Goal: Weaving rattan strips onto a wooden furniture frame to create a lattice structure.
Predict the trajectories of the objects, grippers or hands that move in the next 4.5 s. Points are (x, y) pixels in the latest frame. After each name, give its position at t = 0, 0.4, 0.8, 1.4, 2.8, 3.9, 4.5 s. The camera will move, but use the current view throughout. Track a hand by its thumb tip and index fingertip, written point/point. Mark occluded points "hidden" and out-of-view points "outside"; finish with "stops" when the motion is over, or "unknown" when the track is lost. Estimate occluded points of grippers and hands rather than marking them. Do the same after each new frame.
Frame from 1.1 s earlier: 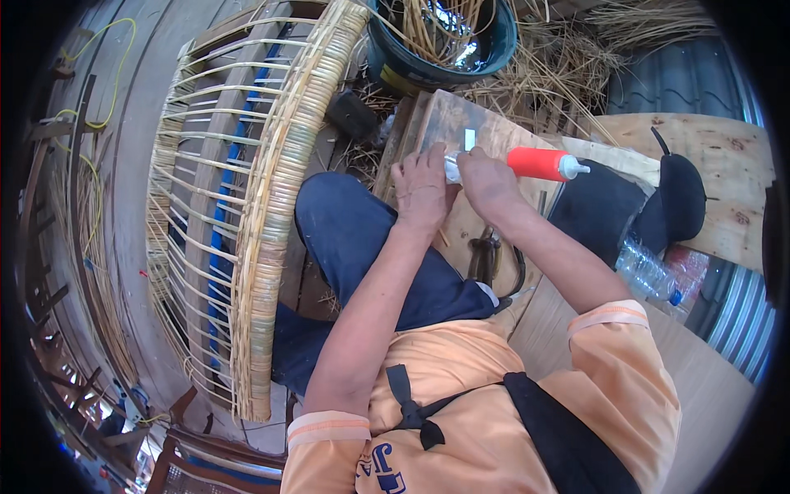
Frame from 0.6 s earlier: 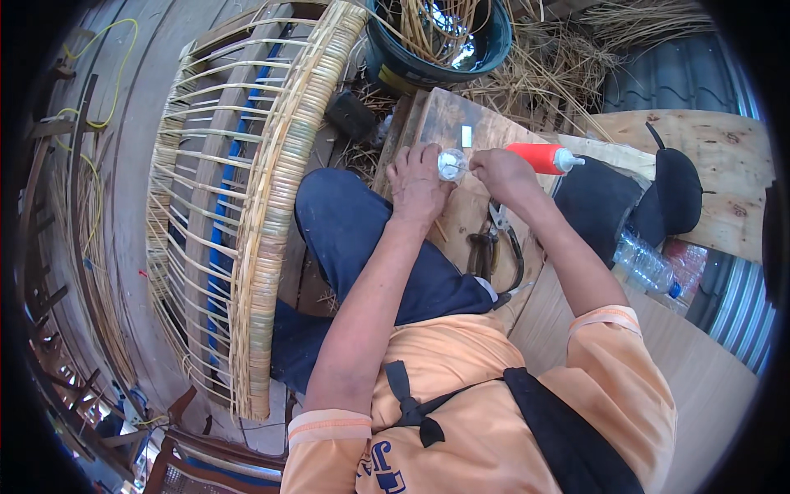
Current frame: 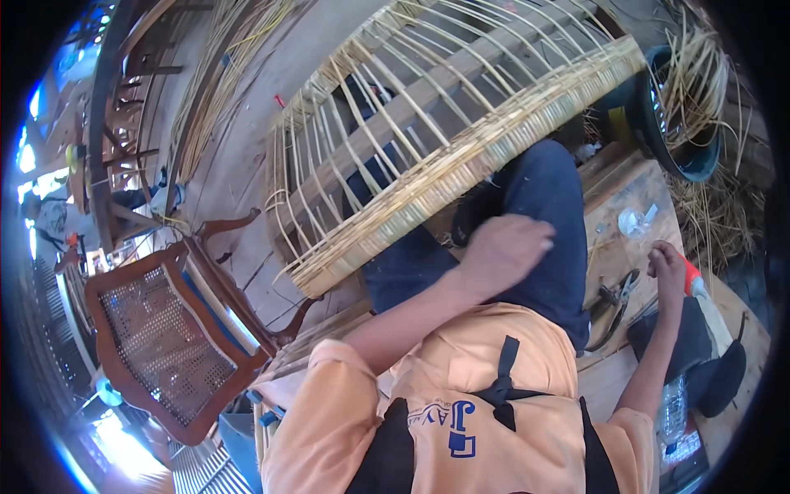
thin glue applicator stick: (585, 210) (526, 184) (420, 174) (408, 168) (411, 165) hidden hidden
left hand: (540, 244)/(543, 228) (387, 190)/(388, 178) (383, 183)/(392, 179) (383, 187)/(394, 186) (385, 184)/(394, 183) (381, 189)/(381, 196) (384, 187)/(383, 196)
right hand: (654, 252)/(652, 246) (540, 201)/(534, 196) (443, 184)/(438, 175) (430, 174)/(425, 166) (428, 177)/(425, 169) (509, 167)/(508, 155) (412, 173)/(408, 179)

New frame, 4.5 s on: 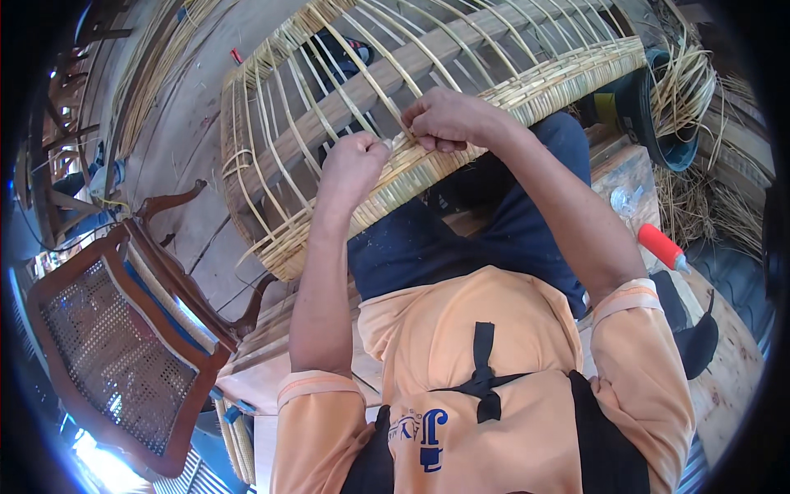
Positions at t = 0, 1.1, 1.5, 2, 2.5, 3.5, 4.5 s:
pale rattan weaving strip: (390, 144) (401, 138) (403, 141) (408, 141) (409, 141) (411, 142) (325, 203)
left hand: (383, 146)/(378, 157) (394, 138)/(384, 150) (395, 144)/(385, 147) (391, 156)/(398, 142) (391, 156)/(400, 141) (401, 157)/(397, 147) (235, 241)/(237, 240)
right hand: (421, 131)/(411, 138) (413, 120)/(424, 136) (425, 138)/(419, 133) (456, 133)/(446, 116) (428, 132)/(417, 126) (450, 112)/(439, 106) (398, 143)/(393, 134)

